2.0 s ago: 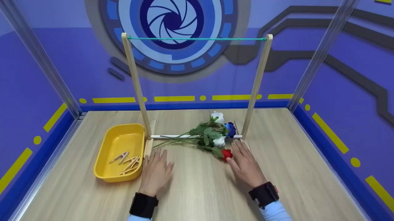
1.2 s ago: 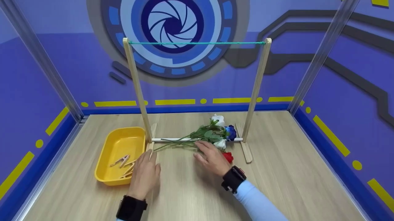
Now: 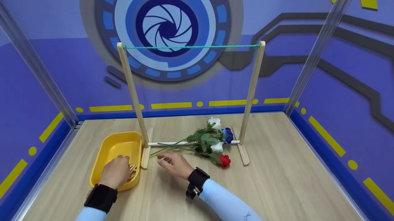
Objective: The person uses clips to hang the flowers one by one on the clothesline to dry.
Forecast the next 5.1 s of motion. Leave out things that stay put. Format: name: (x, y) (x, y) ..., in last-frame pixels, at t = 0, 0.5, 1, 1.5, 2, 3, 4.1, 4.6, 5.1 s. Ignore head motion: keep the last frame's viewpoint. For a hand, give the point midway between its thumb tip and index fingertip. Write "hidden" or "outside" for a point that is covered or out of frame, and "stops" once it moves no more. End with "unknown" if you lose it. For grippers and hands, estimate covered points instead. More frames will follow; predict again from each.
beige clip with hook: (132, 168) (132, 168) (132, 169) (129, 166) (140, 157) (177, 161) (182, 160) stops
left hand: (131, 168) (130, 174) (129, 174) (128, 169) (140, 161) (180, 166) (187, 160) (188, 162) (187, 164)
right hand: (160, 161) (151, 166) (153, 166) (156, 166) (162, 162) (185, 157) (187, 165) stops

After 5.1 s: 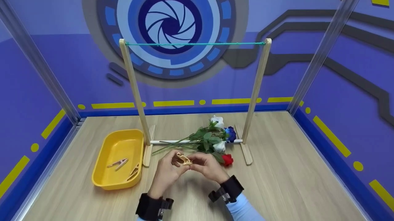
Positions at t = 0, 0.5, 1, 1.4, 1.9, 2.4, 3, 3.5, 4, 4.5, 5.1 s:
red rose: (219, 158) (219, 158) (219, 158) (219, 158) (219, 156) (219, 156) (222, 155) (230, 160) (229, 163) (227, 168) (225, 165)
beige clip with hook: (184, 160) (183, 161) (175, 156) (172, 155) (171, 155) (171, 155) (173, 156) stops
left hand: (190, 163) (184, 164) (177, 158) (175, 157) (175, 156) (174, 157) (176, 157) stops
right hand: (189, 165) (191, 164) (196, 161) (201, 155) (199, 156) (200, 155) (201, 156) (212, 155) (212, 166) (209, 171) (208, 171)

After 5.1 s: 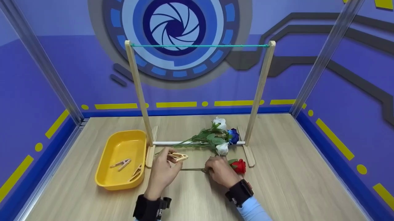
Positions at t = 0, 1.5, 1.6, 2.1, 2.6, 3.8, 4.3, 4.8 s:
red rose: (228, 166) (228, 169) (228, 169) (228, 170) (210, 162) (196, 140) (190, 127) (186, 118)
beige clip with hook: (179, 157) (179, 157) (179, 157) (177, 155) (173, 146) (161, 94) (150, 72) (149, 56)
left hand: (182, 159) (182, 159) (182, 159) (182, 157) (178, 149) (166, 99) (158, 79) (153, 57)
right hand: (211, 172) (203, 177) (203, 175) (204, 166) (201, 155) (189, 125) (184, 112) (179, 104)

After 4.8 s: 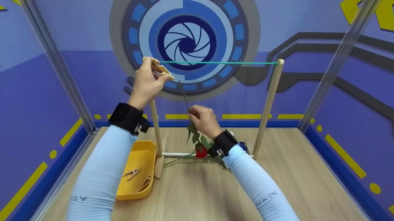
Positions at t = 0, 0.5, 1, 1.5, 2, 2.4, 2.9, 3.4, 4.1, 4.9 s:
red rose: (196, 130) (189, 124) (183, 119) (179, 117) (173, 115) (172, 115) (170, 115) (165, 117) (167, 113) (167, 113)
beige clip with hook: (164, 72) (156, 58) (154, 54) (153, 55) (153, 59) (155, 61) stops
left hand: (168, 73) (161, 61) (158, 56) (156, 55) (155, 59) (157, 61) (158, 59) (156, 60) (164, 101) (182, 151)
right hand: (190, 116) (184, 110) (179, 104) (176, 100) (171, 98) (169, 99) (169, 99) (167, 101) (191, 125) (209, 153)

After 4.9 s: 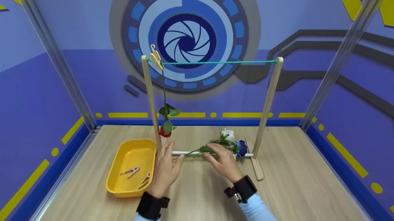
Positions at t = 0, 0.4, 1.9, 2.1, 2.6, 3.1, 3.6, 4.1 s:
beige clip with hook: (145, 182) (145, 182) hidden hidden hidden hidden hidden (147, 166)
left hand: (181, 150) (184, 161) (159, 168) (155, 171) (154, 176) (157, 181) (157, 182) (154, 169)
right hand: (208, 151) (211, 162) (184, 171) (178, 172) (168, 173) (168, 175) (168, 177) (174, 177)

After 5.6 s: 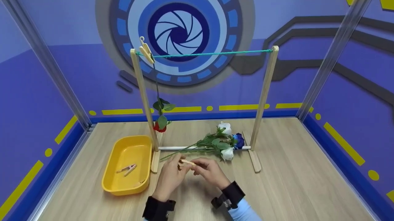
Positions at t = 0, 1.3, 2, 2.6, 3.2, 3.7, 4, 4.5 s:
beige clip with hook: (187, 163) (184, 162) (182, 161) (179, 159) (178, 159) (176, 158) stops
left hand: (191, 164) (190, 161) (188, 161) (187, 160) (185, 160) (184, 160) stops
right hand: (193, 167) (193, 168) (195, 168) (206, 161) (209, 165) (210, 166) (210, 158) (216, 152)

